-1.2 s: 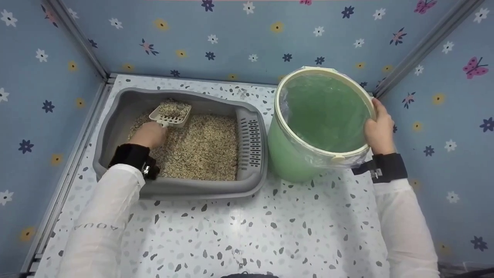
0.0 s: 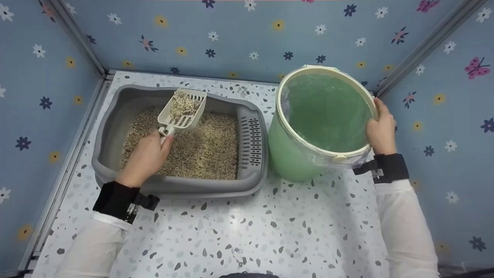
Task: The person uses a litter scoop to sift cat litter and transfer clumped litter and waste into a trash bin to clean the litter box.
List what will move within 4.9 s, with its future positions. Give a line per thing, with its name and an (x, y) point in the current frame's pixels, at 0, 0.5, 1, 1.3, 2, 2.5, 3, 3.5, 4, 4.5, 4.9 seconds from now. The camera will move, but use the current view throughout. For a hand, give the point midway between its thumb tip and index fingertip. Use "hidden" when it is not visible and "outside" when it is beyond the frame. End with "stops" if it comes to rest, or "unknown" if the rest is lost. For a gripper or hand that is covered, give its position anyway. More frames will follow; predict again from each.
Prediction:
white slotted litter scoop: (181, 112) (184, 114) (181, 112) (186, 114) (191, 122) (191, 124) (183, 125) (181, 118) (213, 101) (274, 81) (305, 89)
left hand: (165, 135) (169, 138) (159, 136) (158, 137) (161, 139) (165, 143) (166, 147) (163, 141) (185, 128) (239, 104) (264, 101)

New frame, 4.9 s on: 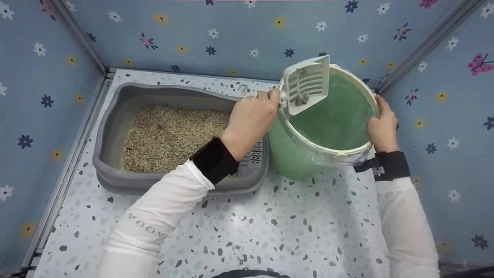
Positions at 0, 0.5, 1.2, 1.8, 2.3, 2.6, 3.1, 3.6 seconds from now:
white slotted litter scoop: (305, 86) (316, 116) (308, 100) (196, 100) (177, 124) (179, 133) (184, 141) (180, 145)
left hand: (264, 98) (278, 114) (259, 120) (178, 126) (157, 132) (161, 136) (159, 152) (148, 165)

